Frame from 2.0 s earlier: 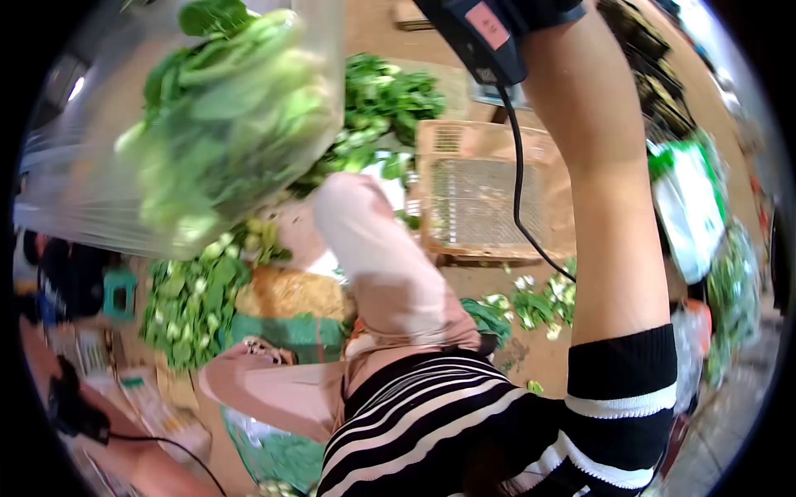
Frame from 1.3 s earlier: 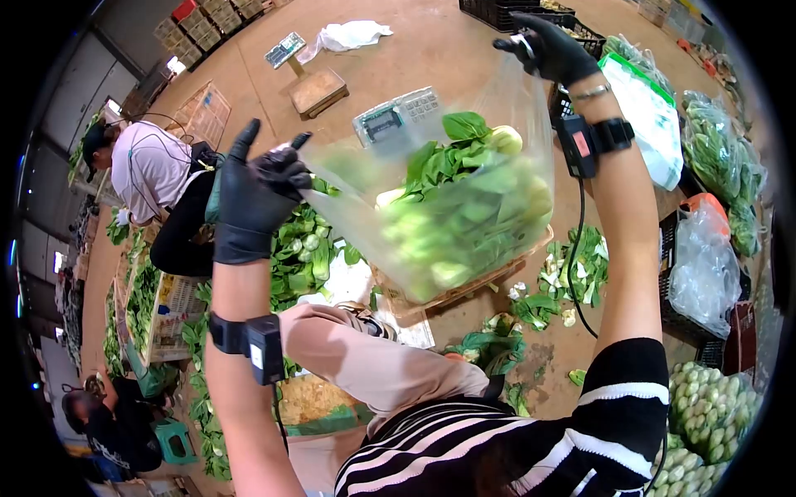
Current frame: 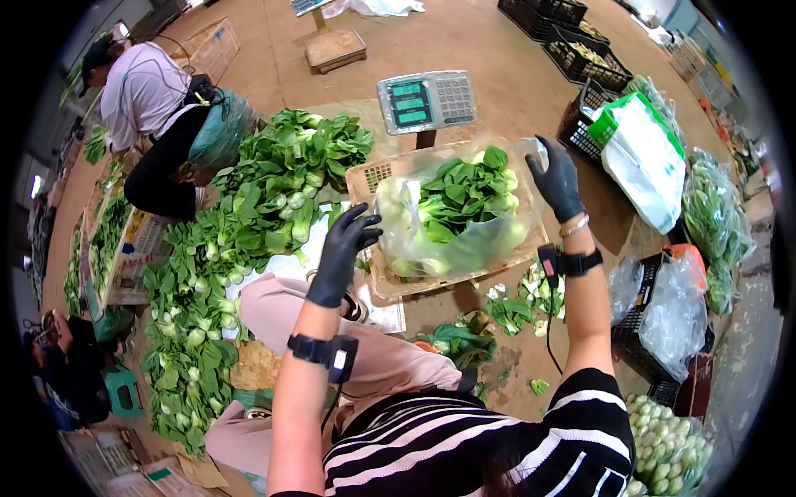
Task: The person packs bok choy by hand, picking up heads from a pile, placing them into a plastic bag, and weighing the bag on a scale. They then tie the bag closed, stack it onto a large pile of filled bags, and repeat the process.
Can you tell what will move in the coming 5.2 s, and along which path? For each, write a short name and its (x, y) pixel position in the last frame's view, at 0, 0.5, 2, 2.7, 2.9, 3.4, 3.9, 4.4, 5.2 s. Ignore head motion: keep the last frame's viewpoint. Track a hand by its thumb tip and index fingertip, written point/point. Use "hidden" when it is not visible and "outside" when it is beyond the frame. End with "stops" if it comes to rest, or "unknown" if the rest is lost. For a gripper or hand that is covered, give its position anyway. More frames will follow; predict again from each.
bunch of bok choy: hidden hidden hidden (281, 306) (271, 310) (288, 302) (297, 296) (300, 298) (285, 302)
head of bok choy: hidden hidden (231, 257) (231, 257) (231, 257) (231, 257) (246, 267) (241, 285) (235, 251)
left hand: (355, 220)/(363, 208) (223, 342)/(224, 336) (230, 261)/(220, 254) (274, 307)/(265, 303) (260, 308)/(258, 309) (269, 297)/(269, 293) (267, 267)/(265, 256) (248, 287)/(241, 283) (276, 305)/(264, 306)
right hand: (529, 159)/(539, 141) (283, 259)/(280, 253) (247, 284)/(245, 284) (275, 209)/(276, 189) (254, 199)/(257, 176) (299, 281)/(302, 275) (290, 282)/(298, 270) (297, 280)/(305, 273) (285, 289)/(280, 275)

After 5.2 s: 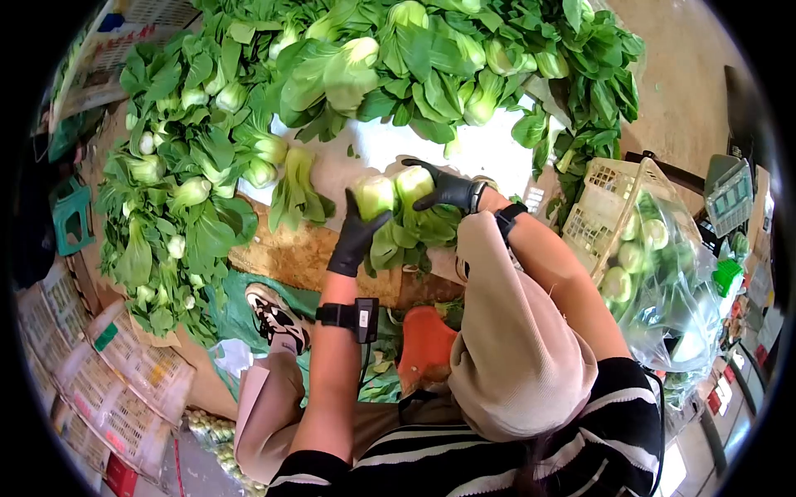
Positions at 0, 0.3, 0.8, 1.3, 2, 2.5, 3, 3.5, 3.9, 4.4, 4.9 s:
clear plastic bag of bok choy: (662, 276) (662, 276) (662, 276) (662, 276) (662, 276) (662, 276) (662, 276) (666, 286) (671, 309) (675, 308) (664, 296)
bunch of bok choy: (400, 214) (400, 212) hidden (719, 398) (650, 295) (642, 306) (641, 298) hidden hidden hidden hidden
left hand: (383, 211)/(346, 186) (390, 217)/(382, 199) outside (720, 403)/(727, 379) (644, 292)/(639, 281) (640, 315)/(636, 306) (616, 351)/(616, 330) (677, 330)/(671, 324) (695, 368)/(688, 361) (723, 358)/(718, 351) (698, 382)/(709, 348)
right hand: (418, 199)/(410, 160) (434, 203)/(435, 190) unknown

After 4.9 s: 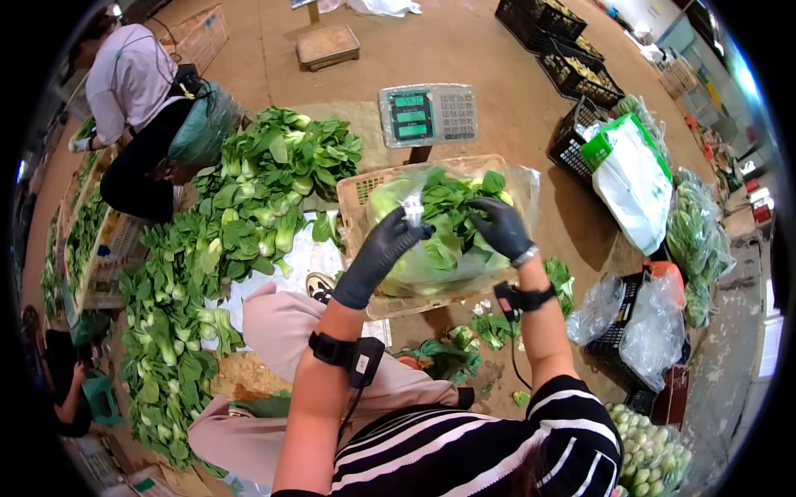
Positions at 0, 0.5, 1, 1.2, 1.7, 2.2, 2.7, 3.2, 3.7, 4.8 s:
clear plastic bag of bok choy: (448, 226) (446, 204) stops
bunch of bok choy: hidden hidden hidden hidden (228, 343) (228, 330) (239, 337) (251, 333) (242, 325) (262, 329)
left hand: (419, 227)/(416, 202) (215, 329)/(208, 305) (248, 375)/(251, 369) (231, 351)/(226, 348) (240, 338)/(233, 329) (238, 328)/(222, 317) (239, 333)/(231, 322) (275, 316)/(274, 311) (225, 331)/(211, 321) (256, 340)/(244, 349)
right hand: (469, 213)/(469, 202) (543, 190)/(567, 172) (229, 264)/(221, 254) (224, 267)/(226, 262) (218, 274)/(211, 264) (217, 292)/(204, 284) (222, 291)/(222, 282) (247, 321)/(233, 317) (270, 314)/(264, 317) (264, 315)/(258, 296)

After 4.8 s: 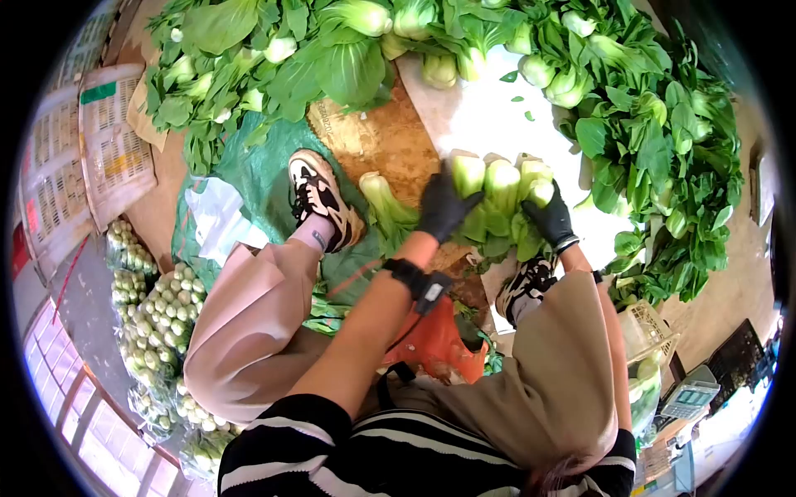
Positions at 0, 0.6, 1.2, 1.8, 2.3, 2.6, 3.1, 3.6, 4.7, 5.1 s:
bunch of bok choy: (500, 199) (497, 200) (501, 196) (501, 199) (503, 195) hidden outside outside (603, 456) (600, 428)
left hand: (476, 190)/(444, 159) (398, 188)/(382, 174) (490, 187)/(450, 161) (496, 186)/(483, 175) (486, 188)/(478, 169) outside unknown
right hand: (524, 202)/(547, 175) (518, 201)/(564, 169) (511, 198)/(548, 163) (518, 197)/(533, 164) (523, 212)/(565, 142) unknown

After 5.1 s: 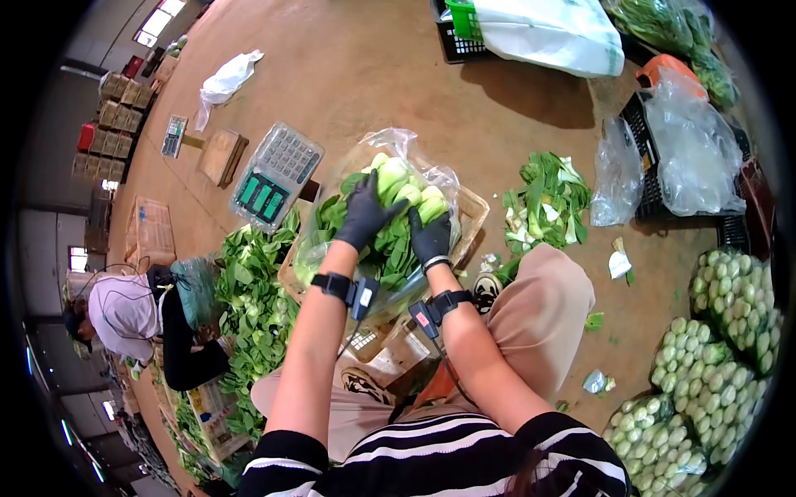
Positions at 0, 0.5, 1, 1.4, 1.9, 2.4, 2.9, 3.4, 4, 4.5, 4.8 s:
clear plastic bag of bok choy: (379, 230) (331, 237) (196, 304) (256, 284) (287, 297) (311, 300) (322, 296) (326, 273) (342, 258) (358, 248) (341, 266)
bunch of bok choy: (400, 211) (394, 213) (389, 236) (399, 217) (371, 217) (366, 231) hidden hidden hidden hidden hidden
head of bok choy: hidden hidden hidden hidden hidden hidden hidden (257, 341) (270, 376) (282, 375) (282, 375)
head of bok choy: hidden hidden hidden hidden hidden hidden hidden (290, 341) (290, 341) (284, 343) (281, 360)
left hand: (405, 203)/(372, 168) (407, 229)/(366, 180) (406, 245)/(364, 199) (417, 225)/(379, 178) (394, 238)/(356, 206) (333, 344)/(320, 333) (246, 444)/(243, 441) (258, 342)/(254, 352) (280, 376)/(266, 382) (286, 336)/(281, 339) (289, 356)/(279, 359)
right hand: (409, 207)/(452, 205) (397, 162)/(413, 159) (315, 173)/(329, 195) (323, 168)/(340, 174) (343, 170)/(357, 156) (349, 154)/(363, 127) (330, 152)/(331, 134) (321, 185)/(317, 170) (325, 172)/(324, 161) (345, 163)/(345, 152) (318, 188)/(316, 174)

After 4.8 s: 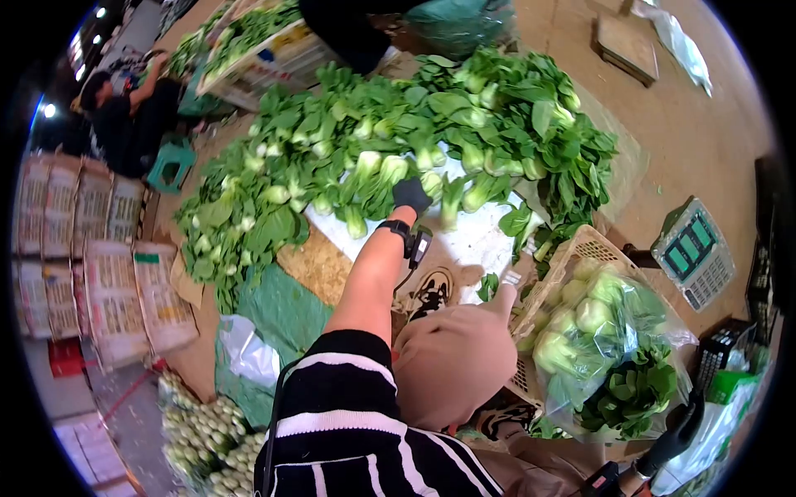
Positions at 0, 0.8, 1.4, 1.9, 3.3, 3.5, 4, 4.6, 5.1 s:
clear plastic bag of bok choy: (607, 350) (612, 458) (618, 387) (613, 377) (627, 426) (607, 417) (595, 419) (631, 462) (631, 425)
head of bok choy: (425, 189) outside (670, 478) (670, 476) hidden hidden hidden hidden hidden
left hand: (432, 196)/(418, 174) (624, 430)/(666, 389) (592, 394)/(601, 383) (602, 383)/(601, 377) (621, 422)/(636, 404) (624, 453)/(621, 430) (654, 448)/(639, 431) (666, 414)/(664, 413) (634, 379)/(640, 379)

